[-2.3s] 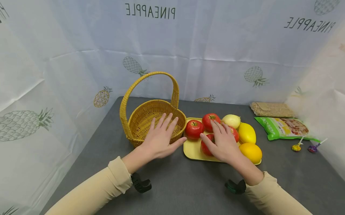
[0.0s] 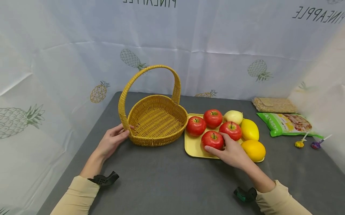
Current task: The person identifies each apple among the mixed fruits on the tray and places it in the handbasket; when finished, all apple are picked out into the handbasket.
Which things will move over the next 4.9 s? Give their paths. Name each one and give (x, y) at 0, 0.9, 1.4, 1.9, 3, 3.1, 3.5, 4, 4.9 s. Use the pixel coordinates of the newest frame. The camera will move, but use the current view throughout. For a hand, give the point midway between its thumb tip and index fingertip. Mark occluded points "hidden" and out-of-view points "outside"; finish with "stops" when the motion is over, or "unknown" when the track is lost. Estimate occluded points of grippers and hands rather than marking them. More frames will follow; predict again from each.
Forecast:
red apple: (212, 142) (211, 139) (211, 135) (203, 127) (184, 116) (182, 116) (179, 114) (175, 113) (166, 107)
right hand: (214, 141) (213, 139) (211, 134) (204, 126) (185, 114) (184, 115) (181, 113) (176, 111) (166, 106)

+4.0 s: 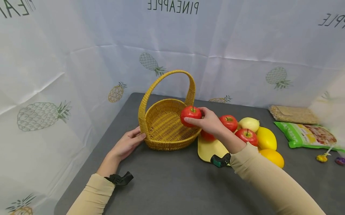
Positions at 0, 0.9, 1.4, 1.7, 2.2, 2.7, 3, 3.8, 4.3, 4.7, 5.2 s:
red apple: (191, 116) (182, 110) (178, 109) (175, 109) (172, 110) stops
right hand: (191, 114) (181, 109) (177, 107) (175, 107) (172, 109) (170, 109) (170, 109) (177, 112) (185, 110) (199, 115) (209, 119)

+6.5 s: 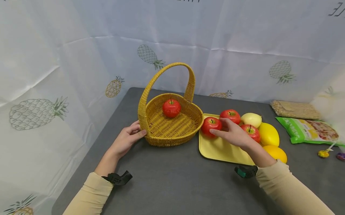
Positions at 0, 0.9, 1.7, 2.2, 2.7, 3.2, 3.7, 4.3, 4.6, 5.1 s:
red apple: (211, 127) (212, 127) (214, 126) (215, 121) (212, 117) (206, 115) (196, 114) (182, 114) (180, 115) (176, 116)
right hand: (216, 125) (213, 126) (216, 123) (216, 119) (213, 115) (208, 112) (198, 111) (184, 113) (181, 113) (177, 114)

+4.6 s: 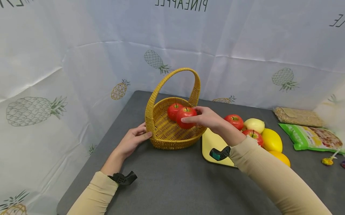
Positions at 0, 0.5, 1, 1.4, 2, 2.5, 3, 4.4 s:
red apple: (187, 118) (182, 119) (177, 120) (174, 118) (166, 118) (164, 121) stops
right hand: (186, 116) (182, 117) (176, 117) (174, 114) (167, 115) (163, 118) (161, 119) (163, 117)

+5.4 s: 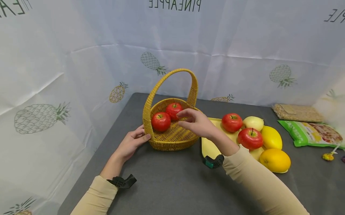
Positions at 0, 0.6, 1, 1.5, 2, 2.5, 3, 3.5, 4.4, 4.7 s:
red apple: (250, 139) (250, 139) (250, 139) (250, 139) (250, 139) (250, 139) (249, 138) (245, 137) (234, 138) (227, 140)
right hand: (177, 121) (200, 126) (215, 128) (232, 121) (254, 119) (257, 131) (251, 135) (247, 135) (235, 137) (227, 137)

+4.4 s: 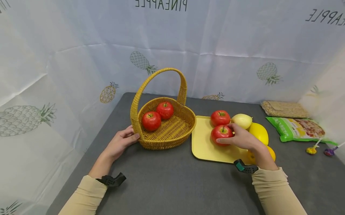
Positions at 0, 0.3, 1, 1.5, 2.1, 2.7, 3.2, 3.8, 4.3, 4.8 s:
red apple: (222, 136) (215, 137) (205, 133) (206, 122) (192, 111) (178, 117) (173, 123) (166, 131) (161, 132) (159, 133)
right hand: (223, 134) (215, 135) (207, 130) (210, 119) (195, 109) (181, 115) (174, 121) (164, 129) (161, 131) (160, 132)

